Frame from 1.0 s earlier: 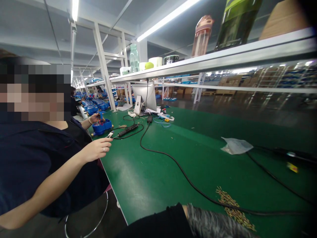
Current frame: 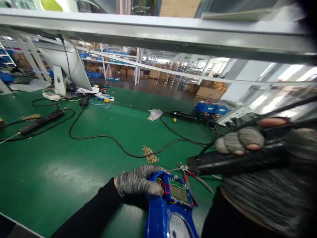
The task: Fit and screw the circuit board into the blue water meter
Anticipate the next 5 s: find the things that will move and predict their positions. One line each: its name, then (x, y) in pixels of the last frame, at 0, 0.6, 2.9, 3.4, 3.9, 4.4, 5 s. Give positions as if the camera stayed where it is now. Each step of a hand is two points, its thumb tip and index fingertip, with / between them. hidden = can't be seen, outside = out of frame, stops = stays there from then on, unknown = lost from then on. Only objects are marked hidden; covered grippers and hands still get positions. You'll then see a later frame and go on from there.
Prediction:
blue water meter with circuit board: (169, 210) (170, 210) (117, 203) (155, 199) (157, 228) outside outside
black electric screwdriver: (245, 157) (252, 146) hidden hidden hidden (268, 213) (268, 213)
left hand: (161, 191)/(173, 181) (163, 192)/(174, 181) (105, 196)/(121, 179) (73, 191)/(89, 179) (142, 218)/(149, 205) (149, 207)/(154, 191) (149, 219)/(148, 213)
right hand: (295, 129)/(277, 129) (257, 128)/(247, 124) unknown

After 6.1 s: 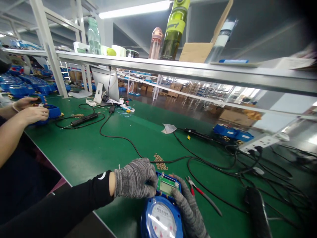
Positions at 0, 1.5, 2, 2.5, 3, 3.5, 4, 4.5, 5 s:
blue water meter with circuit board: (162, 208) (160, 213) (158, 223) (159, 222) (159, 218) (160, 211) (161, 210) (160, 208) (159, 213)
left hand: (157, 195)/(155, 192) (156, 195)/(157, 181) (140, 187)/(143, 173) (140, 205)/(149, 197) (141, 206)/(150, 195) (153, 206)/(148, 191) (157, 203)/(153, 188) (153, 208)/(153, 190) (150, 207)/(153, 192)
right hand: (178, 189)/(172, 175) (175, 188)/(170, 176) (173, 195)/(167, 182) (171, 194)/(167, 182) (170, 195)/(166, 181) (172, 197)/(167, 181) (173, 200)/(171, 184) (169, 216)/(167, 201) (172, 193)/(169, 181)

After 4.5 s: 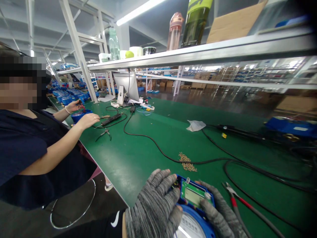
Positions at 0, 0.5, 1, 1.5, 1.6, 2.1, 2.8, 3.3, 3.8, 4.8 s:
blue water meter with circuit board: (191, 212) (190, 216) (191, 217) (189, 221) (186, 210) (171, 190) (116, 131) stops
black power cable: (164, 155) (164, 155) (164, 155) (164, 155) (164, 155) (164, 155) (164, 155) (164, 155) (166, 153) (164, 148)
left hand: (183, 209)/(181, 190) (178, 207)/(181, 192) (178, 199)/(181, 196) outside/(176, 223) (170, 235)/(171, 207) (166, 208)/(160, 184) (116, 135)/(111, 127) (172, 164)/(172, 164) (173, 154)/(173, 152) (169, 146)/(169, 145)
right hand: (203, 223)/(200, 205) (205, 198)/(200, 184) (207, 199)/(200, 184) (216, 197)/(203, 183) (215, 198)/(205, 185) (200, 199)/(195, 182) (190, 202)/(187, 190) (191, 201)/(189, 192) (194, 177)/(201, 168) (171, 164)/(167, 154)

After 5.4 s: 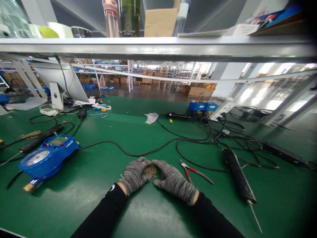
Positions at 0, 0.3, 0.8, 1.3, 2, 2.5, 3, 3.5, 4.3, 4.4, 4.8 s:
black power cable: (128, 154) (128, 154) (128, 154) (134, 157) (107, 142) (105, 141) (105, 142) (102, 141) (105, 141) stops
left hand: (150, 177)/(151, 162) (149, 169)/(152, 166) (146, 170)/(149, 167) (125, 143)/(135, 151) (98, 138)/(88, 130) (100, 139)/(87, 131) (99, 139)/(86, 131) (96, 139)/(83, 131) (101, 140)/(89, 130) stops
right hand: (157, 180)/(152, 162) (153, 170)/(149, 165) (158, 165)/(155, 163) (147, 154)/(145, 148) (131, 136)/(138, 121) (132, 134)/(141, 119) (135, 134)/(143, 118) (137, 132)/(146, 118) (132, 136)/(139, 120) stops

